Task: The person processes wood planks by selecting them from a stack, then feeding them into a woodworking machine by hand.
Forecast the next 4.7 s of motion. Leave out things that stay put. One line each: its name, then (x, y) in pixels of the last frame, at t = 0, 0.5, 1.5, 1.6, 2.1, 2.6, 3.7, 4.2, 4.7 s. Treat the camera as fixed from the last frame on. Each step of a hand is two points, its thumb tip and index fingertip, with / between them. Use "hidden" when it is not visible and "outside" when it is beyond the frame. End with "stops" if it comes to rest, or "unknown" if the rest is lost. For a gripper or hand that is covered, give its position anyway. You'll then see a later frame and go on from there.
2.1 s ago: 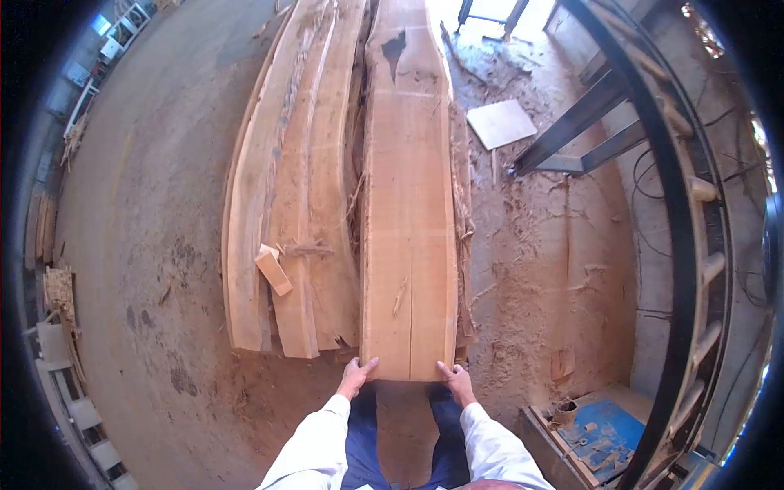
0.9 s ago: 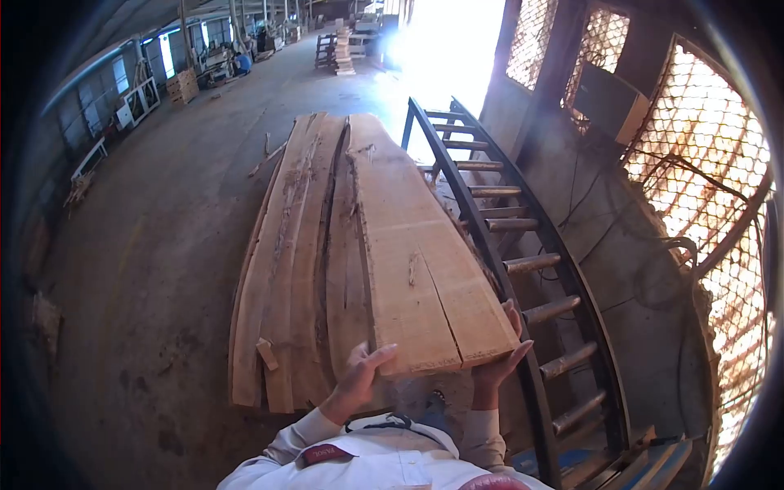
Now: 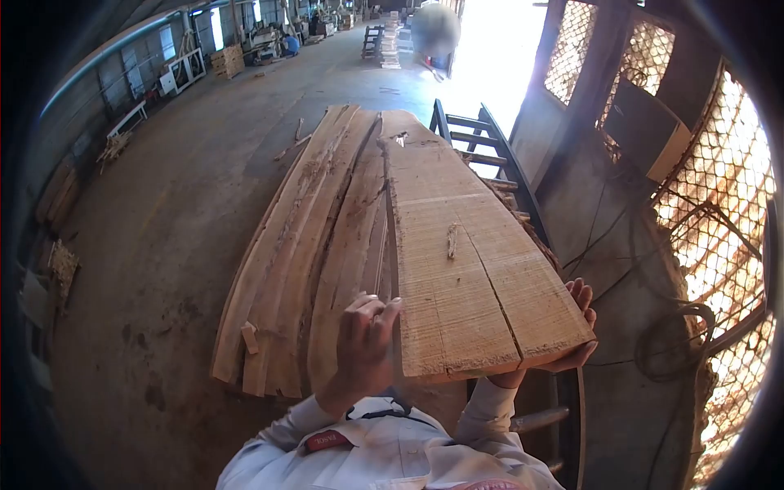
long live-edge plank with a hole: (431, 184) (424, 175) (422, 88) (422, 79) (434, 57) (454, 40) (487, 77) (488, 86) (456, 99)
left hand: (423, 352)/(408, 307) (448, 308)/(448, 296) (392, 111)/(386, 107) (391, 84)/(383, 83) (398, 46)/(389, 38) (435, 21)/(432, 17) (489, 64)/(486, 60) (488, 76)/(486, 70) (455, 116)/(456, 107)
right hand: (586, 348)/(592, 306) (595, 328)/(606, 291) (501, 146)/(506, 131) (478, 107)/(495, 102) (466, 52)/(473, 52) (494, 37)/(499, 38) (512, 78)/(526, 78) (521, 98)/(532, 95) (489, 133)/(484, 125)

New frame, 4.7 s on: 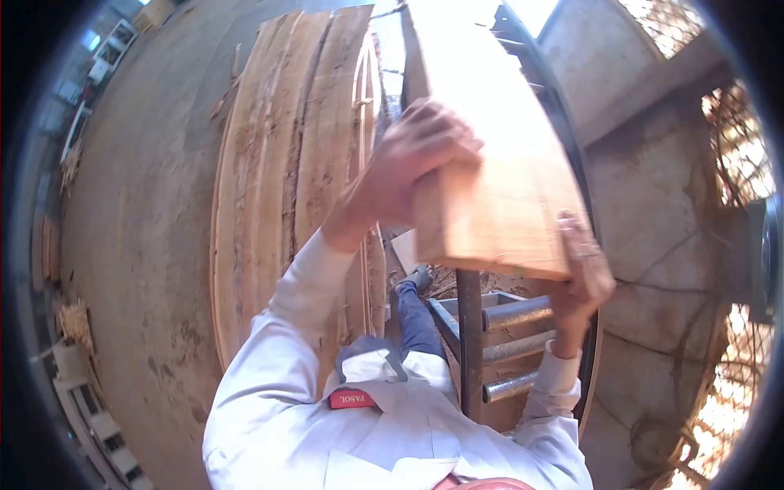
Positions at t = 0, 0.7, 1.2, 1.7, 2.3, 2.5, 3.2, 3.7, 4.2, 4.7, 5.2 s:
long live-edge plank with a hole: (472, 86) (422, 131) (448, 188) (512, 311) (516, 421) (514, 439) outside outside outside outside outside
left hand: (468, 191)/(475, 158) (392, 208)/(390, 180) (423, 193)/(387, 194) (457, 362)/(423, 351) (456, 471)/(447, 456) (451, 467)/(442, 456) (468, 478)/(463, 463) outside outside outside outside
right hand: (570, 248)/(564, 220) (446, 235)/(475, 201) (446, 250)/(479, 214) (487, 413)/(516, 386) outside outside outside outside outside outside outside

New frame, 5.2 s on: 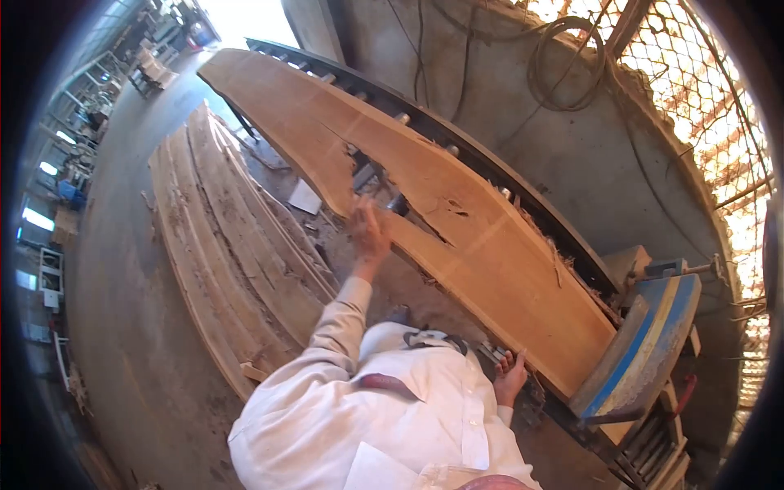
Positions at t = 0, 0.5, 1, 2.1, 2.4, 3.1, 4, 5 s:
long live-edge plank with a hole: (398, 178) (369, 157) (418, 170) (500, 245) (518, 263) (503, 253) (589, 350) (522, 277)
left hand: (388, 213)/(374, 201) (377, 198)/(370, 191) (397, 196)/(390, 187) unknown

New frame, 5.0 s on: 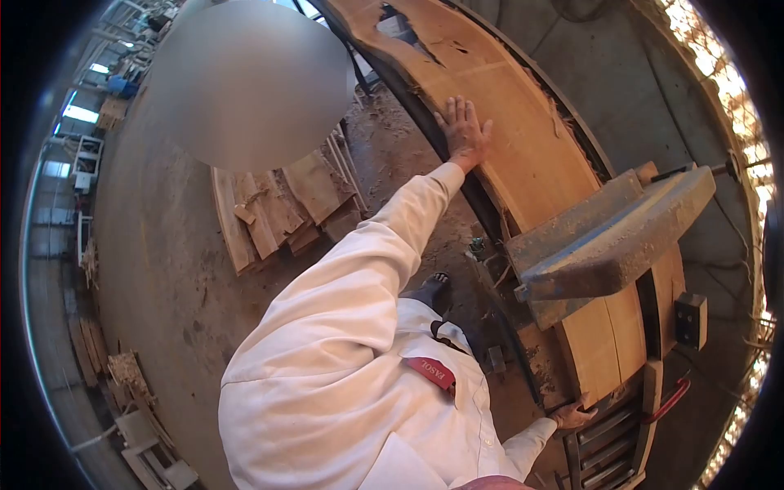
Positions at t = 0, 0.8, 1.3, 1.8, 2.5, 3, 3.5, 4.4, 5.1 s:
long live-edge plank with a hole: (472, 80) (514, 108) (509, 109) (510, 100) (505, 105) (457, 56) (448, 49) (453, 46) (441, 48)
short cracked wooden board: hidden hidden hidden hidden hidden (570, 365) (597, 447) (599, 457) (599, 457)
left hand: (489, 123)/(466, 100) (486, 121)/(470, 102) (487, 121)/(470, 103) (490, 125)/(473, 104) (494, 123)/(476, 102) (485, 122)/(473, 101) (492, 129)/(476, 106) (504, 147)/(486, 122) (484, 189)/(473, 169)
right hand: (588, 392)/(598, 409) (586, 395)/(600, 415) (588, 395)/(601, 414) (588, 395)/(600, 414) (581, 357)/(576, 348) (555, 416)/(556, 410) (588, 474)/(580, 477) (622, 266)/(631, 260) (547, 368)/(553, 359)

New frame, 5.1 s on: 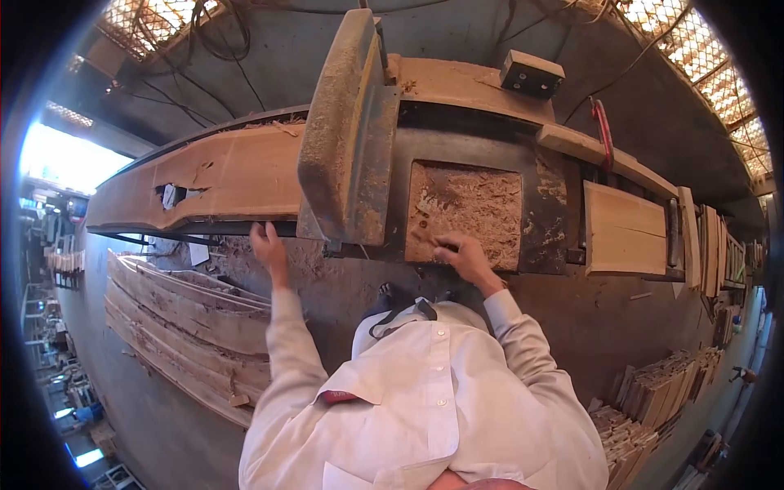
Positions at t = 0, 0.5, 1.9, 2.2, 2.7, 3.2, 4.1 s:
long live-edge plank with a hole: (190, 178) (190, 178) (182, 188) (188, 183) (200, 174) (215, 173) (210, 181)
thin bark strip: (425, 240) (369, 303) hidden hidden hidden hidden hidden
left hand: (270, 224)/(257, 223) (356, 308)/(357, 304) (228, 224)/(238, 224) (239, 207)/(247, 211) (307, 229)/(299, 229) (258, 228)/(266, 224) (277, 213)/(283, 225)
right hand: (438, 253)/(439, 242) (387, 301)/(387, 287) (485, 237)/(489, 236) (457, 243)/(456, 241) (440, 234)/(432, 235) (524, 228)/(513, 229) (543, 219)/(558, 220)

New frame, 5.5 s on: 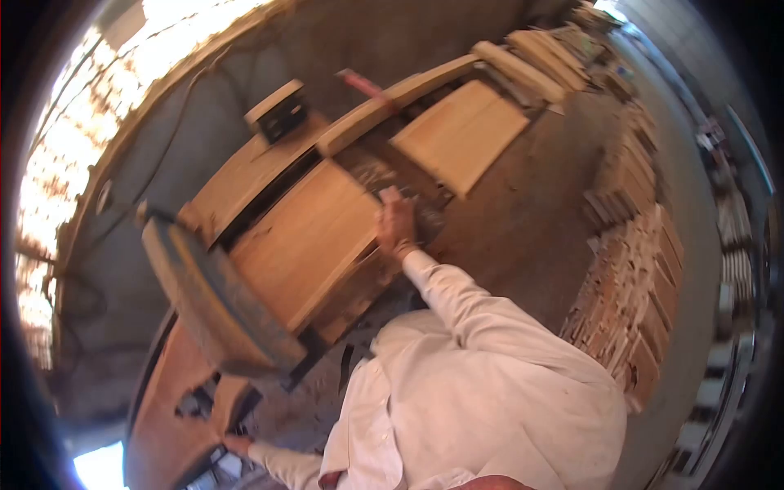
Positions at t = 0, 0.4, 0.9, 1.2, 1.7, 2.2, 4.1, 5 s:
long live-edge plank with a hole: (172, 410) (187, 365) (169, 415) (175, 441) (173, 436) (174, 441) (169, 427) (183, 409)
left hand: (228, 426)/(214, 428) (231, 416)/(221, 419) (225, 421)/(230, 427) (216, 430)/(228, 427) (213, 433)/(223, 430) (213, 433)/(223, 426) (243, 411)/(234, 412) (226, 413)/(235, 410)

